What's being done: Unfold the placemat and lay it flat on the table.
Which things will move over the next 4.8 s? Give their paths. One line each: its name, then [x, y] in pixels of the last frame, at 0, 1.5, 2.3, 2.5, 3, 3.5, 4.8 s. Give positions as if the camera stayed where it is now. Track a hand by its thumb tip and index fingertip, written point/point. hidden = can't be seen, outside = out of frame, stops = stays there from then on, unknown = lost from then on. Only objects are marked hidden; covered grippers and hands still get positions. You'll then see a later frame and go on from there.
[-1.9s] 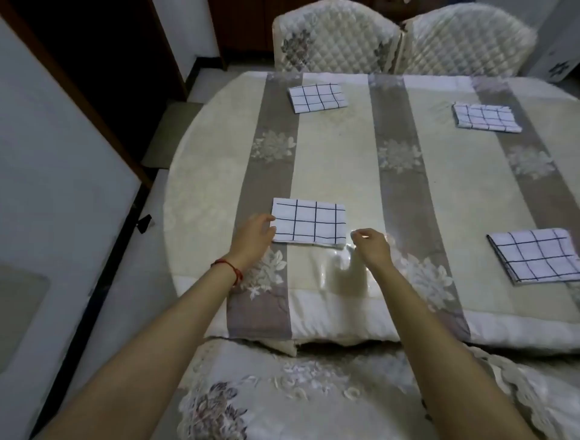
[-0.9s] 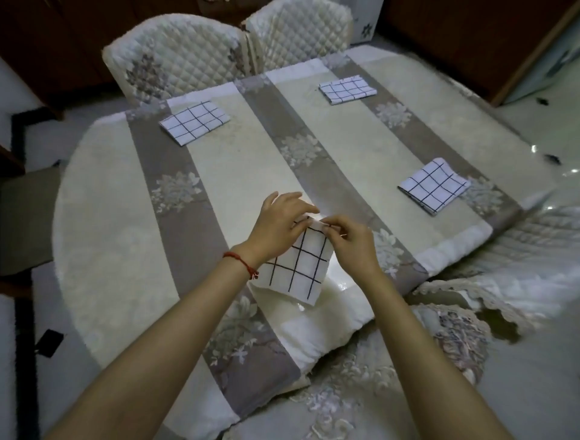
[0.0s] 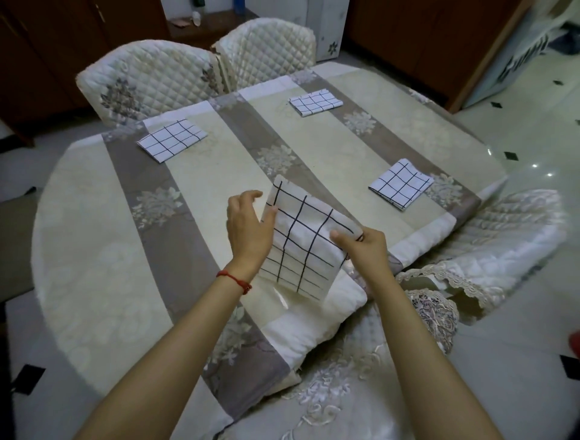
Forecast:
white checkered placemat: [305, 239] [350, 262] [300, 231] [275, 210] [230, 173] [201, 144] [233, 244]
left hand: [275, 205]/[264, 195] [342, 205]/[338, 204] [233, 178]/[239, 188] [188, 168]/[194, 176] [105, 148]/[112, 152] [23, 90]/[46, 100] [144, 333]/[141, 329]
right hand: [329, 233]/[344, 249] [343, 198]/[345, 212] [370, 181]/[369, 179] [366, 162]/[365, 161] [337, 120]/[332, 121] [316, 72]/[313, 77] [344, 247]/[338, 245]

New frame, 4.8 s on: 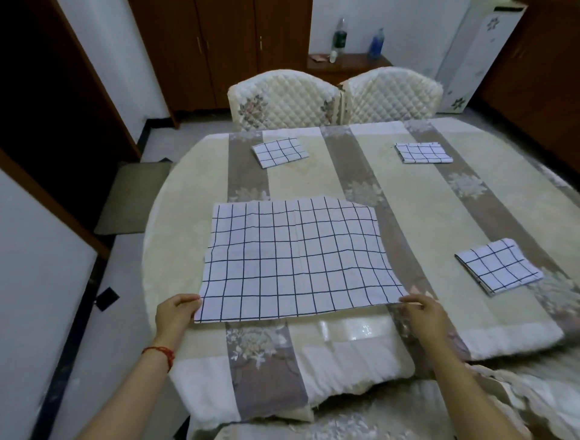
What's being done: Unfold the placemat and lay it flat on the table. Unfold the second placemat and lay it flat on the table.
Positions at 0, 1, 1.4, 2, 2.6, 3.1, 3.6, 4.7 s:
white checkered placemat: [297, 258] [302, 266] [304, 266] [305, 272] stops
white checkered placemat: [499, 266] [499, 266] [499, 266] [499, 266] [499, 266] [499, 266] [499, 266] [488, 270]
left hand: [201, 302]/[199, 298] [227, 257]/[207, 255] [223, 260]/[221, 262] [263, 258]/[260, 248] [281, 262]/[263, 250] [282, 262]/[265, 250] [392, 284]/[383, 275] [485, 265]/[487, 268]
right hand: [405, 306]/[399, 301] [383, 246]/[393, 244] [376, 240]/[381, 250] [349, 237]/[355, 230] [341, 243]/[351, 232] [368, 268]/[377, 255] [431, 252]/[428, 246] [530, 267]/[529, 266]

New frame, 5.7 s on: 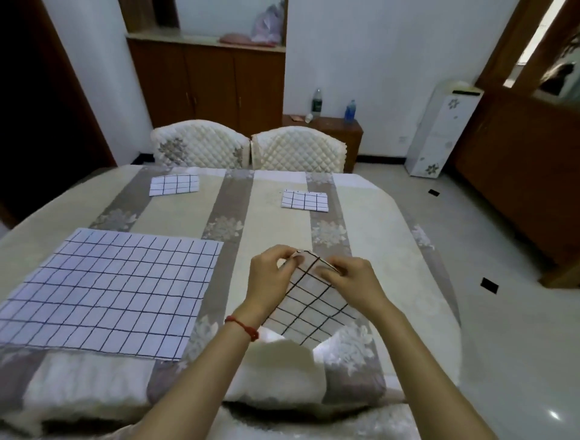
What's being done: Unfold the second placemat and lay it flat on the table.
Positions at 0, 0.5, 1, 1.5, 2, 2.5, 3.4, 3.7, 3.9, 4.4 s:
white checkered placemat: [308, 304] [313, 300] [306, 288] [305, 277] [292, 271] [311, 319] [314, 297] [312, 273] [298, 263] [279, 236]
left hand: [300, 254]/[301, 256] [276, 244]/[269, 243] [304, 248]/[306, 262] [273, 243]/[274, 253] [246, 241]/[243, 235] [317, 228]/[311, 236] [348, 202]/[347, 194] [319, 163]/[313, 174] [278, 142]/[276, 155] [213, 137]/[211, 147]
right hand: [315, 268]/[324, 279] [322, 259]/[334, 275] [294, 269]/[310, 273] [322, 247]/[328, 264] [344, 219]/[345, 232] [340, 218]/[341, 222] [341, 194]/[339, 195] [348, 246]/[360, 256] [354, 266]/[365, 276] [357, 201]/[355, 209]

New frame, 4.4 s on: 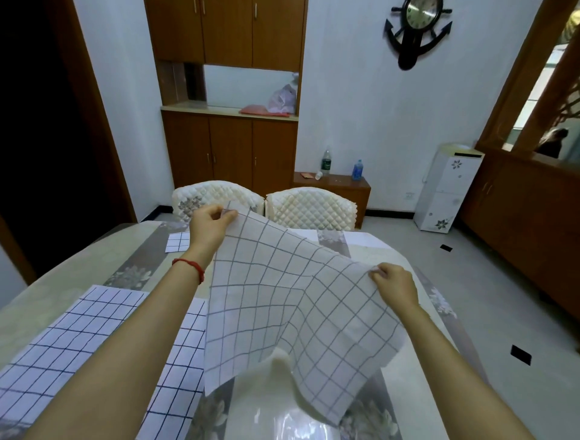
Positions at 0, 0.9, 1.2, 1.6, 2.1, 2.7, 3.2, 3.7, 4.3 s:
white checkered placemat: [295, 307] [326, 287] [321, 322] [316, 356] [315, 359] [317, 366] [314, 374] stops
left hand: [235, 210]/[233, 220] [224, 281]/[230, 277] [222, 346]/[227, 341] [209, 391]/[220, 389] [219, 380]/[219, 377] [220, 388]/[220, 396] [214, 404]/[212, 415] [308, 362]/[306, 355] [292, 369]/[281, 348]
right hand: [373, 271]/[372, 278] [388, 303]/[383, 302] [383, 386]/[374, 370] [369, 435]/[371, 425] [400, 400]/[408, 393] [413, 407]/[414, 415] [421, 422]/[422, 427] [324, 372]/[324, 357] [307, 342]/[310, 326]

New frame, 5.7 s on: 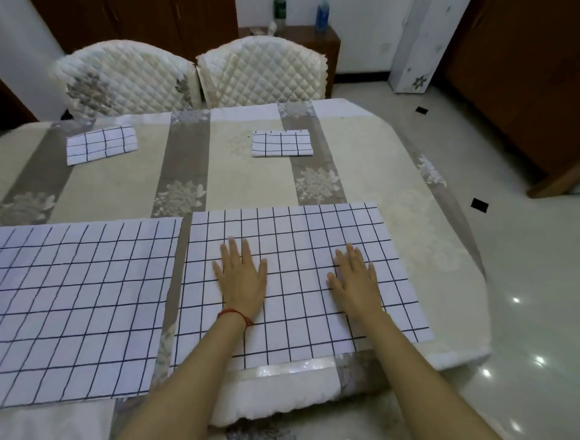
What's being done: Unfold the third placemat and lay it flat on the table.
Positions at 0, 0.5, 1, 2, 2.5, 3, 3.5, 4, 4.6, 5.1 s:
left hand: [264, 258]/[244, 239] [459, 318]/[448, 299] outside/[569, 365] [512, 226]/[523, 228] [467, 192]/[477, 193] [414, 121]/[417, 125] [395, 110]/[398, 110] [380, 99]/[382, 94] [334, 109]/[329, 111] [302, 137]/[304, 140]
right hand: [330, 270]/[338, 246] [575, 359]/[576, 339] outside outside [541, 160]/[534, 165] [473, 121]/[469, 128] [409, 82]/[406, 89] [364, 75]/[364, 77] [314, 77]/[317, 77] [256, 122]/[247, 130]

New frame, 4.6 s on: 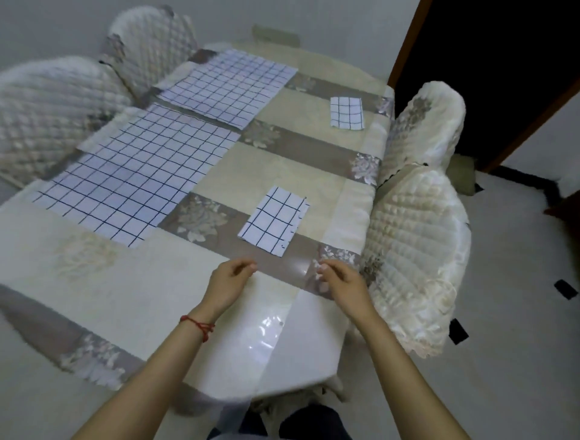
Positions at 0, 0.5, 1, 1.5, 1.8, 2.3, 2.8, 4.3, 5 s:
white checkered placemat: [275, 220] [278, 218] [280, 227] [275, 199] [248, 186] [211, 155] [251, 178] [306, 186] [244, 161]
left hand: [253, 265]/[259, 263] [251, 222]/[250, 227] [258, 236]/[258, 235] [261, 177]/[258, 165] [223, 145]/[222, 163] [123, 93]/[138, 99] [210, 81]/[215, 101] [264, 86]/[272, 91] [109, 42]/[121, 52]
right hand: [323, 266]/[316, 264] [305, 197]/[305, 192] [296, 197]/[295, 201] [263, 170]/[256, 171] [272, 153]/[274, 156] [272, 115]/[287, 133] [225, 110]/[250, 117] [281, 100]/[323, 96] [384, 96]/[365, 99]

